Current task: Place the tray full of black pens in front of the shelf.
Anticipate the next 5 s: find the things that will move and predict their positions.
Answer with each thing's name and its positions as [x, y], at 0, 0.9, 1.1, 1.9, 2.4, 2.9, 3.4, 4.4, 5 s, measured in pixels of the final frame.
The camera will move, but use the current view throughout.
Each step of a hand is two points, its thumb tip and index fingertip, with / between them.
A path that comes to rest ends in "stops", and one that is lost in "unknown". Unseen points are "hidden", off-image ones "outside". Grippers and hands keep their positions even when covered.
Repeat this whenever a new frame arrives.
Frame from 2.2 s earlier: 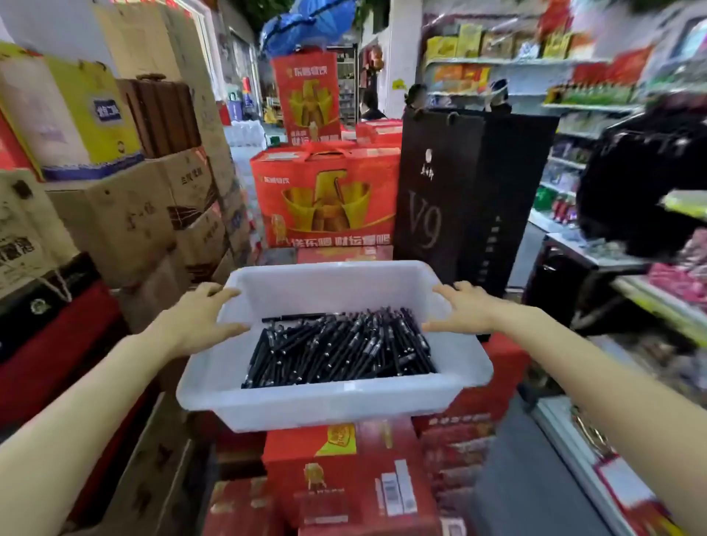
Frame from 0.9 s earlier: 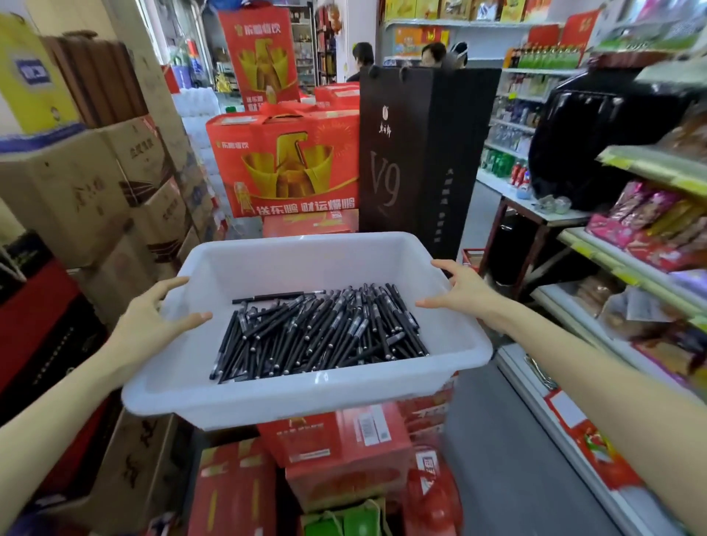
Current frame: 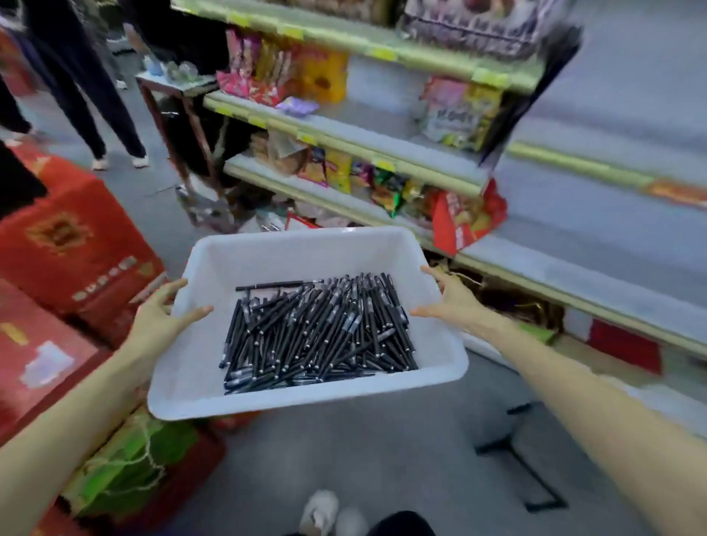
white plastic tray of black pens: [309, 320] [596, 399] [637, 387] [654, 314] [674, 322] [687, 336] [674, 339] [630, 373] [619, 379]
left hand: [212, 312]/[192, 284] [511, 332]/[521, 298] [548, 326]/[557, 294] [591, 265]/[577, 244] [608, 285]/[588, 267] [617, 295]/[591, 281] [612, 297]/[589, 280] [578, 339]/[583, 318] [581, 341]/[587, 326]
right hand: [406, 312]/[421, 268] [698, 480]/outside outside outside outside outside outside [695, 392]/outside [678, 397]/[691, 380]

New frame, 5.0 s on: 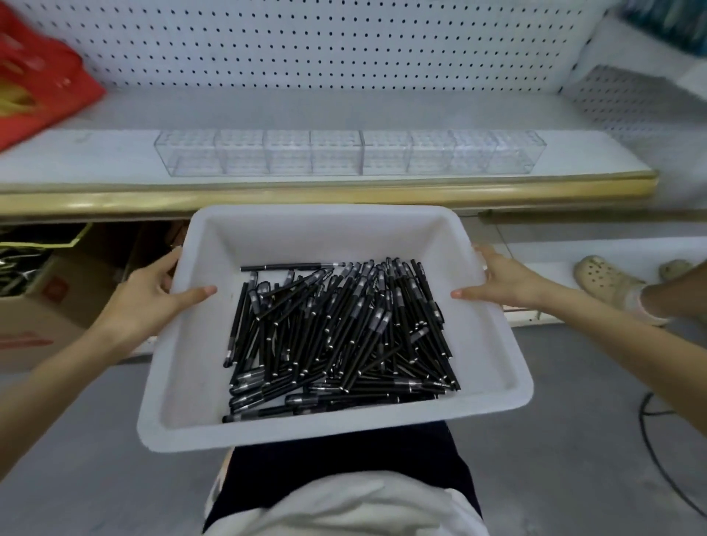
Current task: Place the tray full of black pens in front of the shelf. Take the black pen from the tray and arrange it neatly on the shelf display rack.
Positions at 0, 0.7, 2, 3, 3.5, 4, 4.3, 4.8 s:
white plastic tray of black pens: [334, 325] [360, 317] [351, 308] [339, 326] stops
black pen: hidden hidden hidden hidden [359, 293] [341, 291] [322, 255] [239, 129]
black pen: hidden hidden hidden [307, 272] [304, 285] [300, 289] [278, 234] [144, 155]
left hand: [220, 281]/[198, 238] [231, 272]/[198, 226] [240, 257]/[205, 209] [310, 279]/[303, 275] [314, 302]/[301, 307] [293, 296]/[288, 307] [264, 253]/[274, 262] [166, 185]/[175, 182]
right hand: [453, 295]/[463, 249] [471, 292]/[485, 235] [451, 277]/[470, 231] [346, 278]/[368, 295] [353, 285]/[365, 299] [337, 272]/[339, 277] [321, 243]/[316, 240] [231, 114]/[237, 115]

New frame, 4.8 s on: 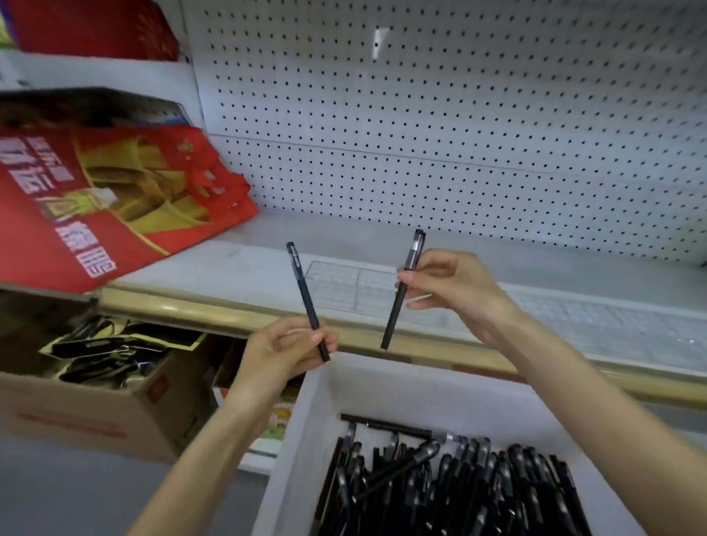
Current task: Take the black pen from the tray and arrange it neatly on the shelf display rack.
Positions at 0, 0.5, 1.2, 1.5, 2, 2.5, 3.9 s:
black pen: [402, 290] [331, 215] [322, 241] stops
black pen: [308, 302] [282, 248] [287, 250] [298, 244] [321, 241] [348, 222] [334, 250]
left hand: [319, 333]/[324, 328] [292, 271]/[289, 273] [297, 274]/[293, 274] [301, 271]/[302, 266] [323, 272]/[327, 265] [329, 300]/[324, 282] [381, 346]/[376, 301]
right hand: [400, 277]/[403, 277] [324, 210]/[332, 210] [315, 241]/[322, 230] [320, 218]/[314, 217] [321, 221]/[320, 219] [351, 210]/[358, 204] [395, 282]/[400, 262]

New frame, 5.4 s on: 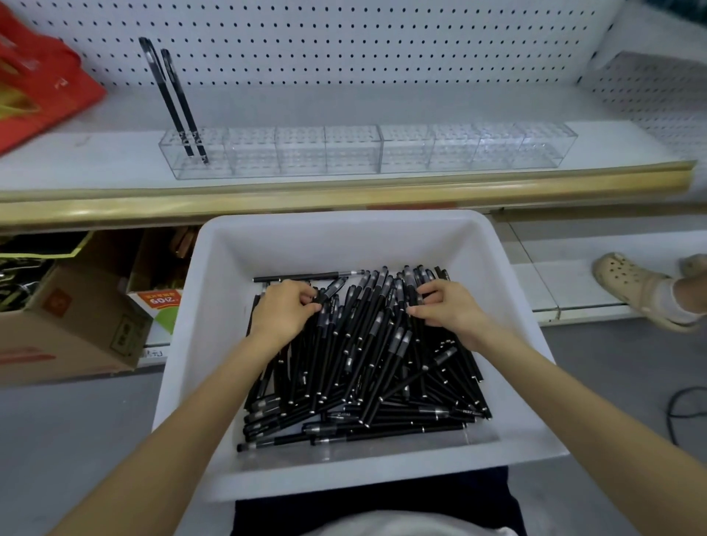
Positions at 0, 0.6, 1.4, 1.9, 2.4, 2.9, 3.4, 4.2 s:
black pen: [415, 314] [425, 315] [386, 258] [235, 68] [195, 70] [198, 105] stops
black pen: [317, 301] [321, 299] [281, 242] [155, 153] [172, 144] [174, 149] [175, 150] [209, 133]
left hand: [317, 301]/[314, 290] [315, 296]/[312, 305] [284, 239]/[283, 226] [159, 149]/[156, 154] [175, 142]/[169, 151] [177, 145]/[170, 155] [179, 147]/[172, 158] [217, 137]/[210, 150]
right hand: [406, 310]/[416, 294] [409, 307]/[422, 304] [377, 244]/[376, 228] [225, 52]/[228, 39] [187, 65]/[189, 47] [188, 102]/[191, 82] [190, 103]/[195, 90] [193, 97]/[187, 86]

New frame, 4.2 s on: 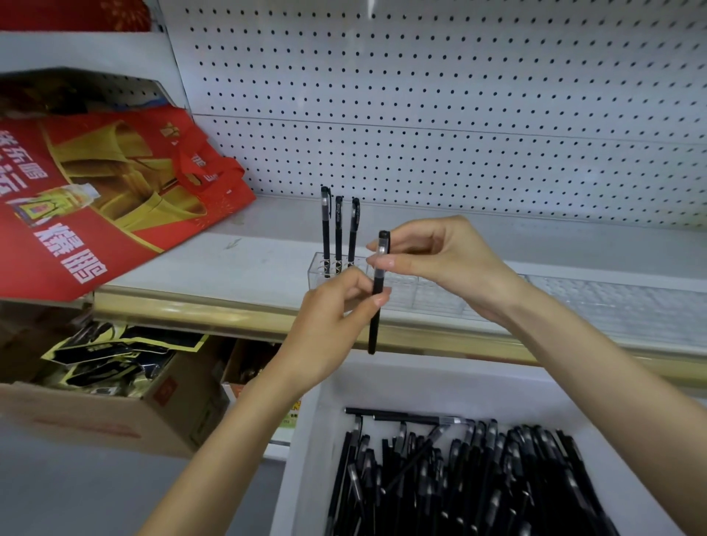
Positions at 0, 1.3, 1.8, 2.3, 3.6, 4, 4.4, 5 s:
black pen: [378, 292] [363, 244] stops
black pen: hidden hidden hidden hidden [553, 510] [560, 502] [557, 475] [409, 219]
black pen: hidden hidden hidden hidden [427, 463] [440, 482] [428, 451] [352, 314]
left hand: [384, 295]/[375, 307] [370, 305]/[356, 269] [374, 309]/[362, 268] [450, 454]/[439, 430] [440, 457]/[430, 466] [449, 482]/[444, 482] [437, 449]/[431, 446] [359, 314]/[360, 312]
right hand: [378, 264]/[375, 253] [345, 231]/[366, 224] [375, 232]/[391, 224] [534, 452]/[545, 450] [538, 491]/[551, 501] [544, 470]/[562, 490] [542, 450]/[556, 462] [405, 222]/[402, 204]

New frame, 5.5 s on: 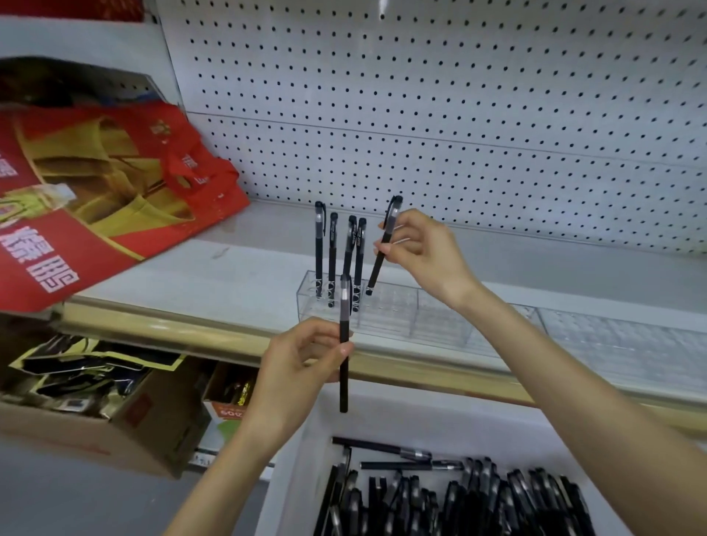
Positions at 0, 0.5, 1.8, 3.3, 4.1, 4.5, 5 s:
black pen: [383, 245] [370, 266] stops
black pen: [345, 344] [340, 343] [394, 337] [387, 268] stops
left hand: [351, 344]/[350, 340] [346, 345]/[345, 340] [396, 338]/[404, 329] [384, 339]/[377, 302] outside/[437, 471] outside/[436, 504] outside/[443, 533]
right hand: [380, 246]/[386, 233] [359, 259]/[374, 253] [390, 299]/[378, 299] [373, 254]/[399, 251] [522, 531]/[516, 468] outside outside

